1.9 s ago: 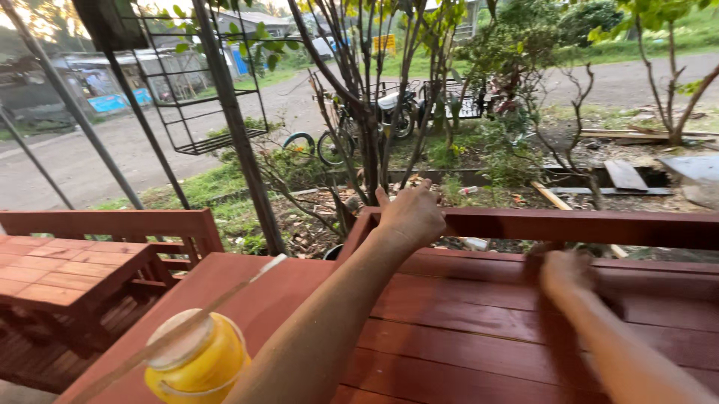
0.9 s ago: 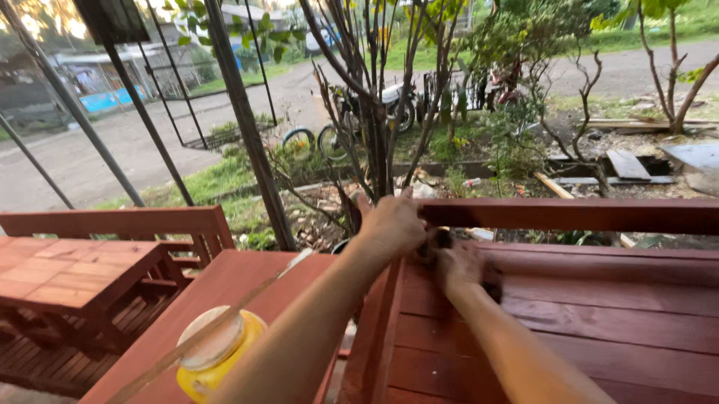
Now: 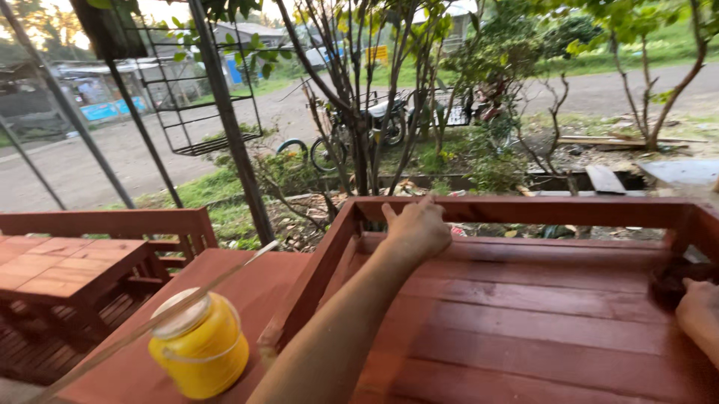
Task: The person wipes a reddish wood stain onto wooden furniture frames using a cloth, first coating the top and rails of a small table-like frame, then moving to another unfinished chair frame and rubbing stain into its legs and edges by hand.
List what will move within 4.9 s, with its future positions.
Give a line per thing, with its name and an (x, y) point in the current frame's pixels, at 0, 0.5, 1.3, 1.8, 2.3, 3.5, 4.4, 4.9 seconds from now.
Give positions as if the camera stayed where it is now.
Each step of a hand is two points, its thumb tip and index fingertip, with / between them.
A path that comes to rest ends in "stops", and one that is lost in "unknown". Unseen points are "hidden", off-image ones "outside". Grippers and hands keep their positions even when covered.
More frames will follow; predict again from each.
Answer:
brown stain-soaked cloth: (680, 285) (516, 294) (388, 369) (521, 398) outside outside outside outside
left hand: (446, 227)/(436, 217) (395, 235)/(387, 229) (400, 273)/(396, 261) (516, 319)/(510, 297) (597, 375)/(585, 353) outside/(688, 399) outside outside
right hand: (685, 269)/(681, 247) (493, 276)/(494, 278) (325, 362)/(318, 345) (489, 378)/(475, 360) outside outside outside outside

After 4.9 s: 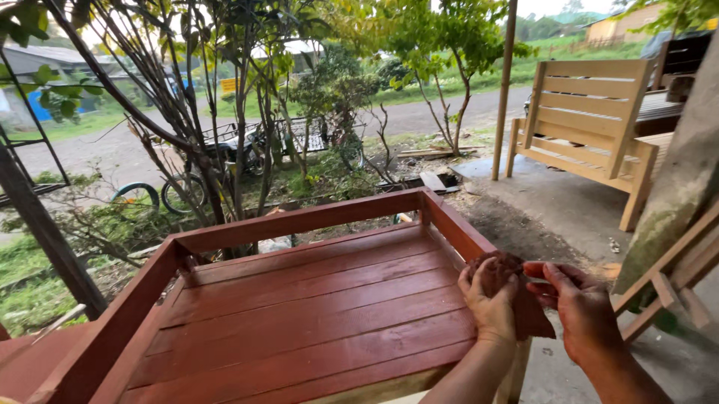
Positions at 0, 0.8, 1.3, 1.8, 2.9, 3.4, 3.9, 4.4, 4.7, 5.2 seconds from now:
brown stain-soaked cloth: (508, 290) (435, 212) (439, 209) (448, 213) (253, 357) outside (124, 397) (118, 388) outside (130, 380)
left hand: (516, 270)/(495, 251) (441, 199)/(426, 195) (445, 207)/(429, 192) (457, 207)/(439, 190) (251, 343)/(233, 322) outside (147, 390)/(109, 384) (138, 383)/(97, 377) outside (164, 396)/(133, 368)
right hand: (550, 264)/(535, 264) (501, 232)/(491, 236) (511, 230)/(500, 234) (533, 221)/(515, 228) (296, 287)/(270, 276) (216, 334)/(190, 333) (246, 322)/(216, 336) (227, 334)/(197, 351) (201, 341)/(169, 356) (219, 341)/(187, 364)

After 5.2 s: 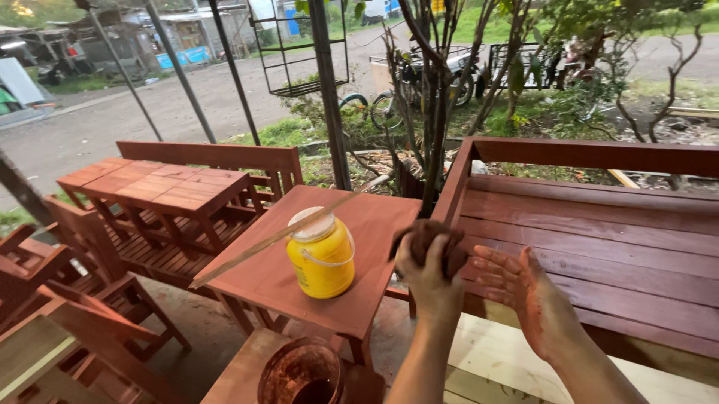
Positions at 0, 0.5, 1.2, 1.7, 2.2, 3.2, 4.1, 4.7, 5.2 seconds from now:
brown stain-soaked cloth: (431, 246) (429, 232) (410, 263) (417, 258) (429, 301) (425, 284) (434, 248) (703, 263) (433, 241)
left hand: (449, 270)/(441, 238) (458, 255)/(452, 223) (429, 281)/(396, 261) (430, 261)/(408, 233) (443, 303)/(420, 283) (441, 291)/(419, 272) (445, 251)/(435, 236) outside (446, 245)/(439, 229)
right hand: (534, 247)/(480, 253) (540, 254)/(491, 260) (569, 269)/(516, 276) (552, 266)/(504, 274) (556, 265)/(507, 275) (553, 288)/(485, 253) (625, 291)/(636, 256) (717, 276)/outside outside

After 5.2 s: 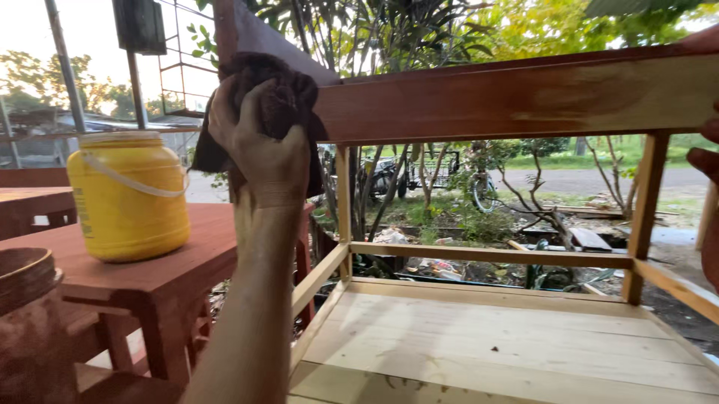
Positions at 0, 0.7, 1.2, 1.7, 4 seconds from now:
brown stain-soaked cloth: (270, 110) outside outside (456, 95) (293, 134)
left hand: (289, 126)/(274, 86) outside outside (462, 146)/(479, 98) (308, 148)/(301, 106)
right hand: (717, 127)/outside outside outside unknown

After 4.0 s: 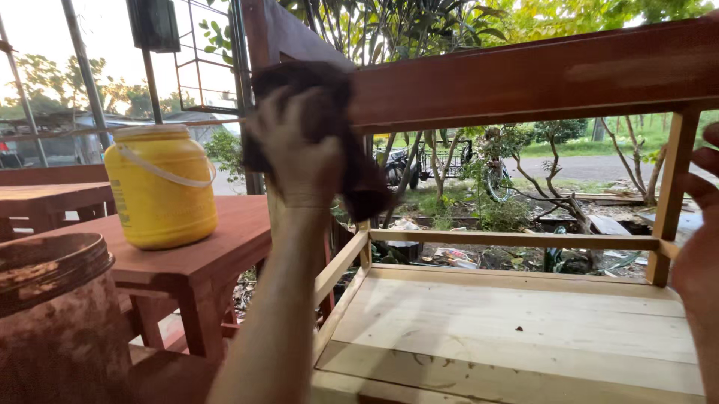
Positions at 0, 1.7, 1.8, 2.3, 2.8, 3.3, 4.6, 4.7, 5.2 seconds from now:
brown stain-soaked cloth: (317, 121) (314, 98) (301, 117) (302, 283) (312, 361) (293, 240) (340, 322) (340, 340) (341, 317)
left hand: (332, 135)/(325, 93) (263, 63)/(228, 40) (272, 99)/(234, 67) (312, 280)/(287, 261) (318, 360)/(296, 337) (312, 235)/(281, 217) (332, 334)/(315, 306) (331, 356)/(317, 328) (340, 318)/(323, 289)
right hand: (708, 166)/(693, 148) (549, 194)/(521, 190) (539, 197)/(509, 193) (497, 205)/(464, 204) (459, 250)/(430, 247) (416, 321)/(388, 316) (369, 298)/(366, 289) (367, 294)/(366, 287) (361, 280)/(364, 278)

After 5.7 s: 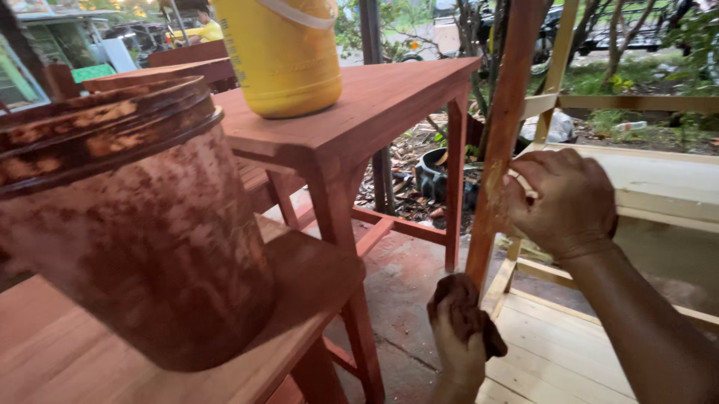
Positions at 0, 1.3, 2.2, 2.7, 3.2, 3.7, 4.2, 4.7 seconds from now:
brown stain-soaked cloth: (465, 311) (473, 289) (471, 306) (462, 371) (463, 376) (466, 304) (417, 315) (460, 301)
left hand: (477, 311)/(455, 280) (490, 306)/(467, 270) (486, 305)/(458, 283) (431, 329)/(435, 323) (430, 339)/(436, 333) (484, 304)/(456, 280) (437, 300)/(385, 298) (488, 314)/(452, 276)
right hand: (510, 182)/(515, 168) (479, 230)/(474, 216) (468, 279)/(466, 258) (477, 293)/(474, 282) (478, 292)/(476, 280) (474, 281)/(472, 279) (463, 280)/(458, 273) (470, 273)/(474, 274)

